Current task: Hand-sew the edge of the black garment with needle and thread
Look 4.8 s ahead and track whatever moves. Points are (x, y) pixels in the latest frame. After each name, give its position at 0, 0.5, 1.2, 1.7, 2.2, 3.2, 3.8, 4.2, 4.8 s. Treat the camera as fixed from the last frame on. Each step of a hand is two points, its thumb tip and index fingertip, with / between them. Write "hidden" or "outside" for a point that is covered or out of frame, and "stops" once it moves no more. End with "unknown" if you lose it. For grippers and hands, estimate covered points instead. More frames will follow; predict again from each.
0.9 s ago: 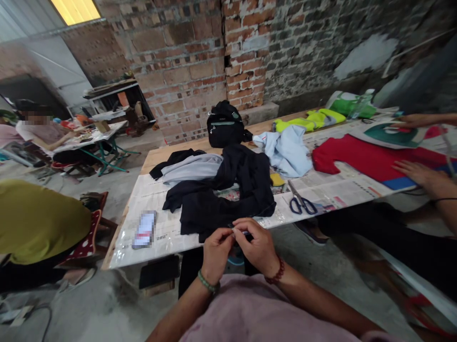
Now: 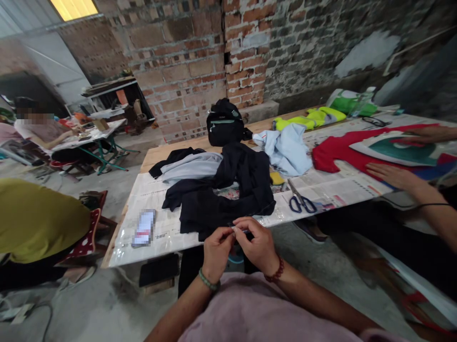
sewing needle with thread: (233, 228) (233, 228) (233, 228) (232, 228) (232, 228) (240, 233) (245, 230) (245, 232) (233, 236)
left hand: (235, 233)/(236, 233) (235, 233)/(236, 234) (235, 234)/(236, 234) (235, 234)/(236, 233) (235, 235)/(236, 233) (242, 236)/(243, 239) (243, 232)/(245, 236) (244, 230)/(243, 235) (232, 234)/(231, 237)
right hand: (239, 228)/(236, 232) (239, 229)/(236, 232) (239, 229)/(235, 232) (238, 229)/(235, 231) (238, 229)/(235, 232) (241, 222)/(236, 218) (265, 212)/(264, 213) (306, 200)/(305, 196) (302, 201)/(301, 203)

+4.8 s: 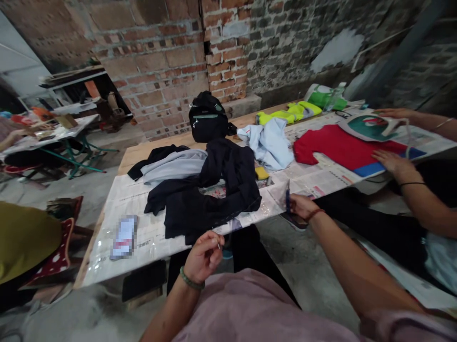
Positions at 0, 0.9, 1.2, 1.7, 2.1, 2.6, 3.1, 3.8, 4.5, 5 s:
large scissors with dark blue handles: (288, 199) (272, 264) (269, 262) (267, 263) (269, 260) (296, 208) (277, 192) stops
sewing needle with thread: (218, 242) (226, 238) (230, 244) (231, 244) (232, 244) (235, 247) (233, 250) (229, 242) (226, 248) (227, 248)
left hand: (217, 240)/(217, 243) (224, 237)/(223, 240) (230, 243)/(230, 248) (230, 243)/(231, 247) (230, 243)/(230, 248) (232, 247)/(232, 250) (232, 248)/(231, 252) (223, 244)/(223, 248) (222, 250)/(223, 253) (226, 250)/(227, 253)
right hand: (286, 196)/(285, 198) (277, 266)/(259, 271) (271, 266)/(255, 269) (264, 269)/(253, 270) (263, 266)/(254, 267) (290, 211)/(298, 208) (277, 193)/(284, 190) (237, 239)/(235, 233) (226, 244)/(221, 240) (228, 233)/(227, 235)

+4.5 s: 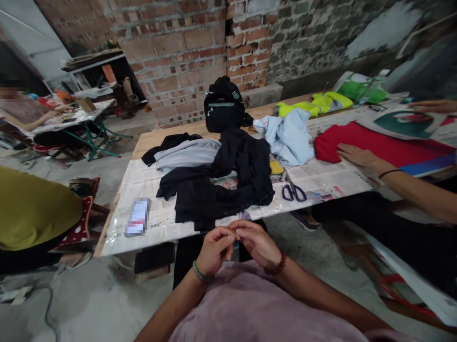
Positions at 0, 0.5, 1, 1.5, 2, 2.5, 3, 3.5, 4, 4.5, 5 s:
sewing needle with thread: (236, 236) (238, 235) (227, 233) (233, 236) (234, 237) (231, 237) stops
right hand: (237, 231)/(233, 227) (240, 221)/(238, 223) (243, 230)/(235, 218) (236, 236)/(230, 222) (234, 236)/(231, 221) (233, 240)/(231, 235) (240, 231)/(239, 234) (239, 234)/(234, 235) stops

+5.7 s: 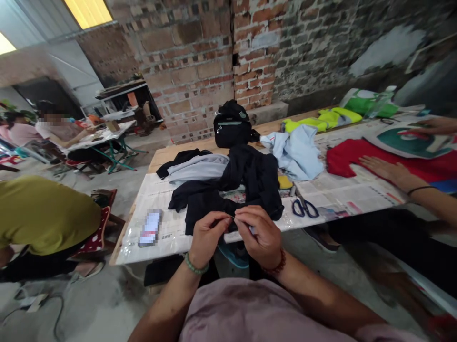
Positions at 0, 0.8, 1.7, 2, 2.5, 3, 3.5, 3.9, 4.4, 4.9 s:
right hand: (240, 223)/(236, 220) (236, 219)/(231, 216) stops

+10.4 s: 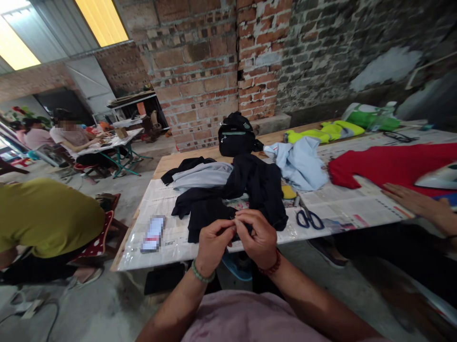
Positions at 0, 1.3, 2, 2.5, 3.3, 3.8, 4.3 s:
sewing needle with thread: (234, 220) (235, 220) (235, 221) (228, 241) (237, 240) stops
left hand: (235, 227)/(237, 225) (236, 228)/(239, 225) (237, 227)/(239, 225) (221, 243)/(220, 238) (233, 239)/(230, 236) (238, 247)/(238, 240) (235, 245)/(239, 247)

